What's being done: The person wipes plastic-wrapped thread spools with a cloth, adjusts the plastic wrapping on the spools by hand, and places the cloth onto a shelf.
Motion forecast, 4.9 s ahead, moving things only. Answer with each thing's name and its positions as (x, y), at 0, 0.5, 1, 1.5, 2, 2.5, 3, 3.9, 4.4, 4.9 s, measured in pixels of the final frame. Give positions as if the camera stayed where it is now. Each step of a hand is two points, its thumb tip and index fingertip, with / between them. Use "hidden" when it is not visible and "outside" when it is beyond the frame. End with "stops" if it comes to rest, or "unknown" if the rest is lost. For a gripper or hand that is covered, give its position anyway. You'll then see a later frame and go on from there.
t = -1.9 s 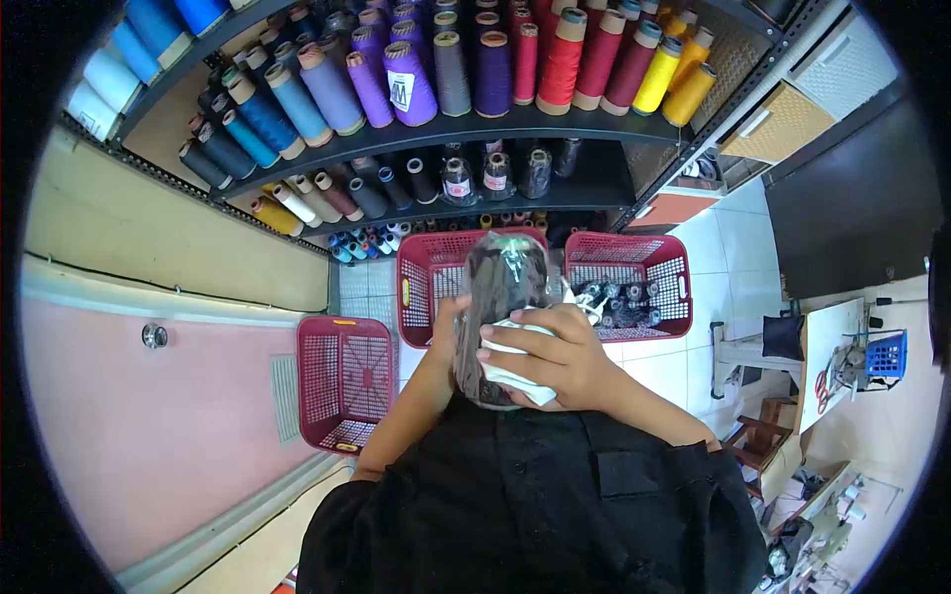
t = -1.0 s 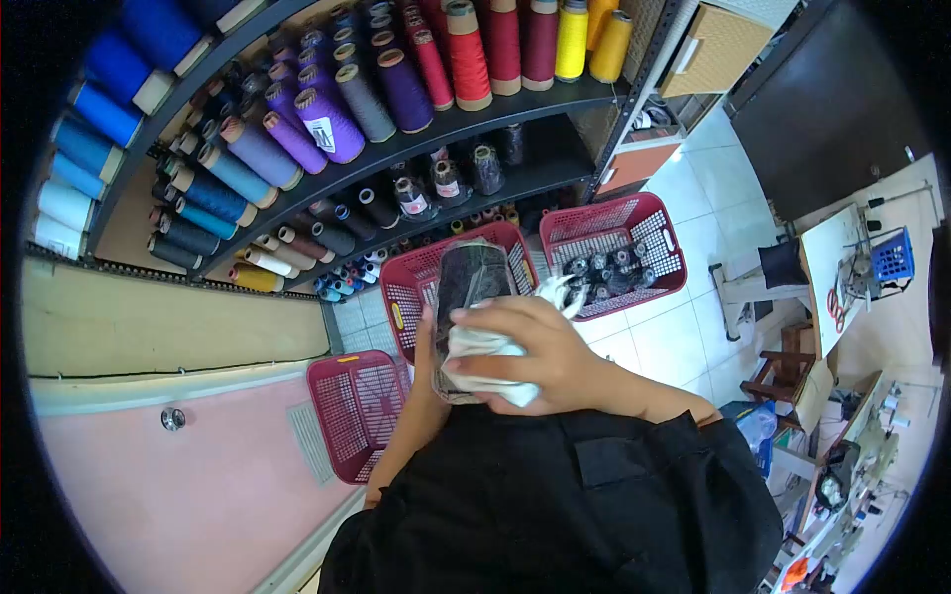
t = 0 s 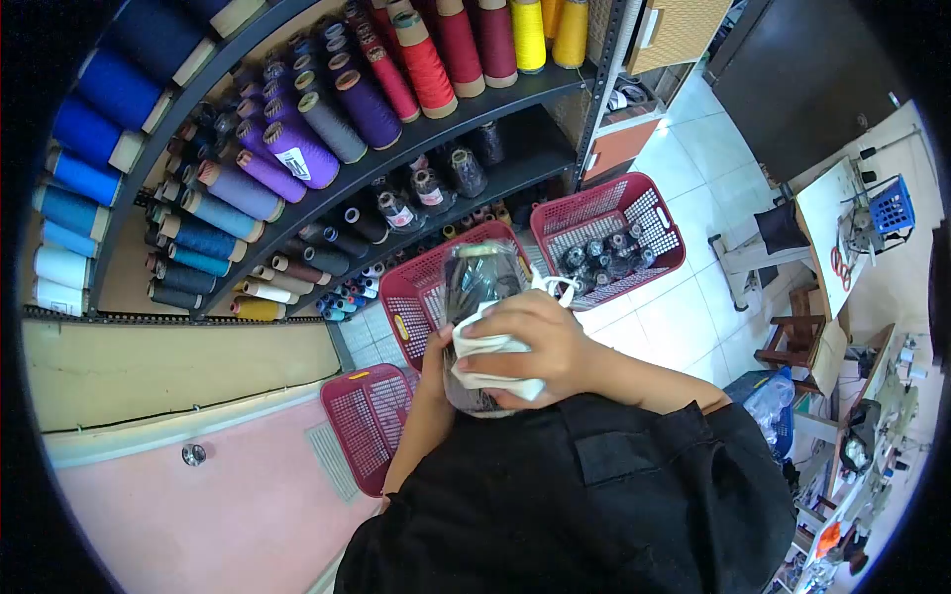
plastic-wrapped black thread spool: (484, 321) (470, 316) (472, 327) (459, 310) (488, 337) (459, 336) (468, 320) (432, 317) (443, 311) (482, 339)
white cloth: (498, 350) (492, 366) (503, 354) (528, 314) (502, 273) (521, 292) (486, 364) (484, 368) (480, 351) (509, 295)
left hand: (443, 327)/(479, 313) (421, 336)/(474, 313) (433, 334)/(472, 301) (401, 329)/(423, 287) (448, 337)/(473, 315) (404, 342)/(448, 294) (413, 330)/(459, 306) (389, 326)/(436, 291) (404, 316)/(440, 290) (421, 322)/(470, 284)
right hand: (498, 390)/(475, 369) (488, 413)/(462, 396) (497, 383)/(475, 363) (509, 281)/(490, 267) (492, 291)/(477, 260) (508, 289)/(496, 259) (484, 398)/(453, 386) (489, 409)/(460, 394) (477, 374)/(446, 363) (495, 294)/(470, 261)

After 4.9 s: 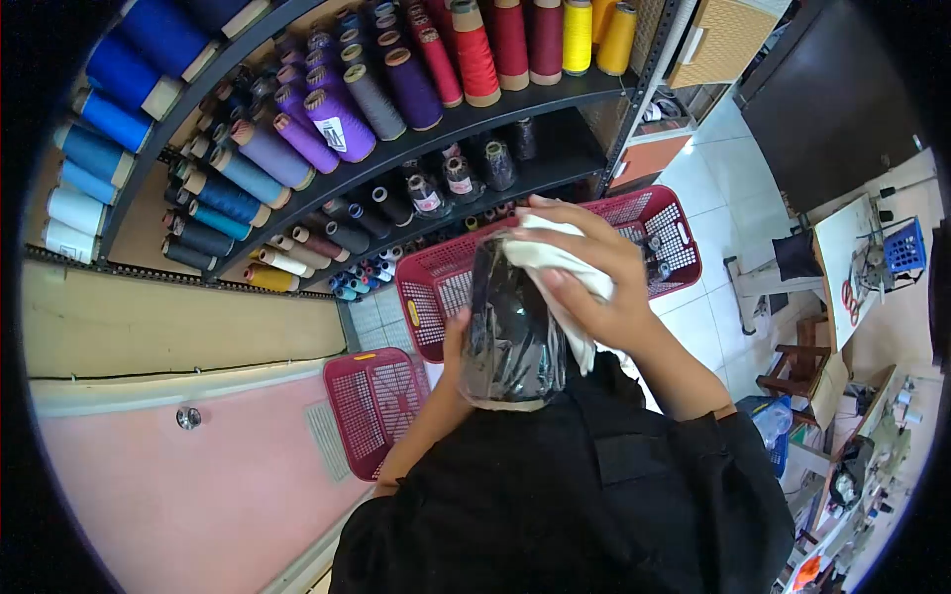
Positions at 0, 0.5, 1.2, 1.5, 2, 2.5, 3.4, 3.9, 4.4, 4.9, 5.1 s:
plastic-wrapped black thread spool: (513, 324) (482, 292) (468, 300) (472, 295) (482, 306) (485, 320) (424, 333) (463, 297) (503, 318) (463, 296) (475, 275)
white cloth: (559, 276) (572, 317) (501, 337) (579, 325) (503, 327) (618, 305) (607, 300) (480, 339) (563, 276) (498, 319) (561, 290)
left hand: (455, 300)/(505, 269) (376, 301)/(437, 266) (422, 300)/(478, 281) (368, 304)/(429, 257) (436, 293)/(492, 272) (397, 296)/(473, 257) (363, 293)/(434, 232) (412, 283)/(468, 269) (433, 285)/(492, 258) (417, 277)/(470, 253) (378, 286)/(449, 257)
right hand: (545, 274)/(525, 239) (564, 331)/(536, 304) (497, 370)/(471, 355) (576, 332)/(544, 305) (501, 352)/(479, 331) (644, 283)/(597, 253) (636, 281)/(590, 254) (484, 369)/(463, 354) (572, 257)/(541, 233) (498, 349)/(484, 328) (552, 280)/(532, 260)

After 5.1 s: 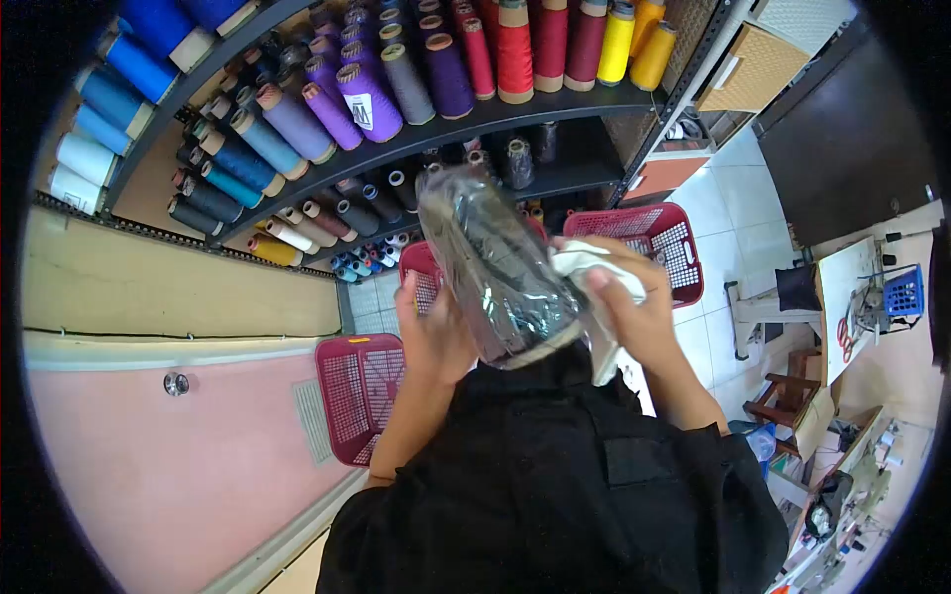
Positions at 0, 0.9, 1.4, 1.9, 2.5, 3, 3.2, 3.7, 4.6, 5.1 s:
plastic-wrapped black thread spool: (499, 269) (496, 277) (505, 339) (421, 313) (380, 361) (375, 327) (371, 326) (370, 335) (367, 343) (361, 344)
white cloth: (596, 293) (599, 299) (503, 294) (463, 325) (429, 17) (423, 36) stops
left hand: (400, 268)/(474, 247) (379, 288)/(446, 249) (463, 286)/(504, 273) (381, 294)/(410, 279) (334, 362)/(351, 335) (332, 339)/(350, 304) (337, 336)/(359, 302) (331, 335)/(352, 305) (331, 353)/(347, 314) (331, 349)/(343, 311)
right hand: (585, 282)/(565, 260) (590, 283)/(570, 264) (491, 311)/(480, 290) (458, 347)/(430, 329) (399, 56)/(395, 35) (385, 296)/(359, 297) (404, 356)/(372, 341) (416, 360)/(408, 350) (403, 355)/(400, 342) (405, 378)/(376, 355)

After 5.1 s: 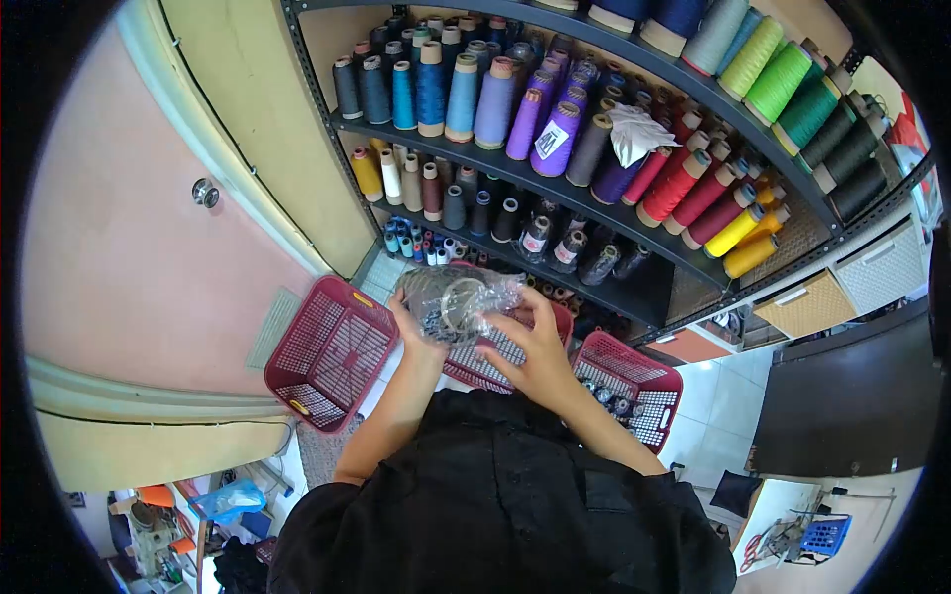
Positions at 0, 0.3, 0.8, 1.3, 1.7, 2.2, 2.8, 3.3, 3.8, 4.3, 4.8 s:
plastic-wrapped black thread spool: (447, 301) (437, 295) (504, 317) (550, 364) (539, 373) (529, 381) (521, 390) (529, 394) (530, 395) (518, 383) (517, 377)
left hand: (398, 287)/(431, 267) (385, 291)/(420, 260) (462, 295)/(495, 284) (501, 329)/(528, 303) (531, 357)/(525, 297) (525, 369)/(520, 324) (517, 341)/(518, 330) (509, 319)/(524, 338) (520, 313)/(533, 337) (511, 322)/(504, 336) (489, 349)/(479, 353)
right hand: (485, 351)/(486, 318) (518, 355)/(533, 321) (519, 315)/(515, 298) (568, 280)/(554, 298) (549, 270)/(539, 292) (522, 272)/(514, 287) (551, 341)/(535, 334) (551, 332)/(542, 355) (548, 337)/(549, 364) (580, 323)/(550, 323) (543, 348)/(516, 350)

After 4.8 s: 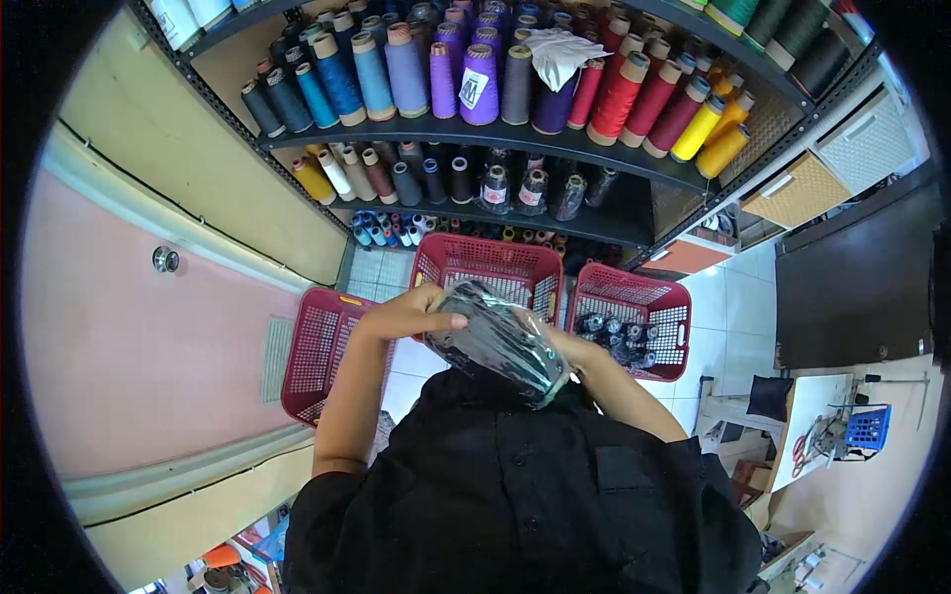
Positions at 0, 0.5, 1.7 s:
plastic-wrapped black thread spool: (496, 342) (395, 295) (421, 311)
white cloth: (560, 55) (560, 55) (553, 24)
left hand: (457, 322)/(452, 327) (362, 297)/(387, 269) (372, 316)/(408, 281)
right hand: (513, 305)/(492, 312) (511, 194)/(499, 195) (556, 40)/(567, 19)

